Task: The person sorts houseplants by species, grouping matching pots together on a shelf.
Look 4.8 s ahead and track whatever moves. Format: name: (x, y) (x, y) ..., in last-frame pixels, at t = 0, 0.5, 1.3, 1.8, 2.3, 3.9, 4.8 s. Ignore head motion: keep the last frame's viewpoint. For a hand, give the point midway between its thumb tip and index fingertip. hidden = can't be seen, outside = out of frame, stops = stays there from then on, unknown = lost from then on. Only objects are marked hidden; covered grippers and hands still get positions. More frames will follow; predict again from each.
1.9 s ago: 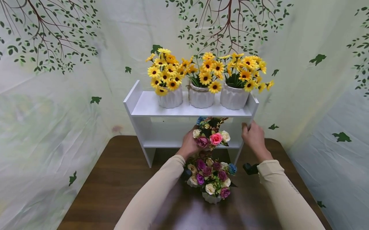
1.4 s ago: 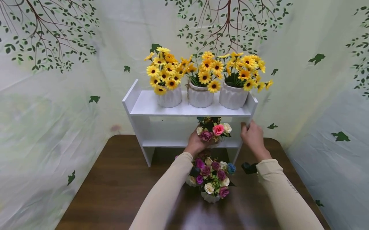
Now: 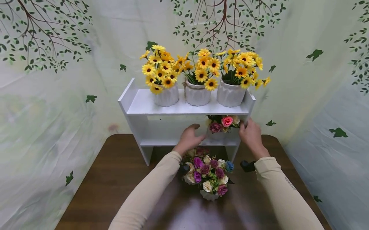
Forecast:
white pot of magenta and cream roses: (194, 167) (194, 167) (192, 167) (191, 168) (189, 169) (180, 134) hidden
left hand: (197, 131) (167, 163) (188, 174) unknown

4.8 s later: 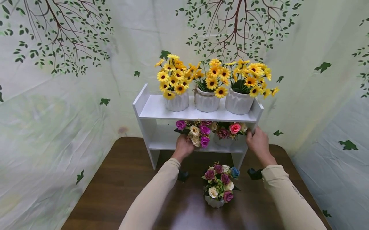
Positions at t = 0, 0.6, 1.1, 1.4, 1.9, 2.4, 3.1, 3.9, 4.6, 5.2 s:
white pot of mauve, cream and blue roses: (218, 186) (218, 186) (218, 186) (218, 186) (218, 186) (218, 186) (218, 186) (219, 185) (218, 188) (200, 184)

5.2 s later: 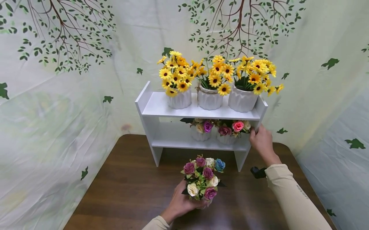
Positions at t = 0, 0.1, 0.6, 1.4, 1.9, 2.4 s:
white pot of mauve, cream and blue roses: (201, 182) (196, 177) (169, 142) (168, 136) (168, 130) (169, 129)
left hand: (198, 189) (193, 185) (166, 150) (165, 140) (167, 131) (165, 125)

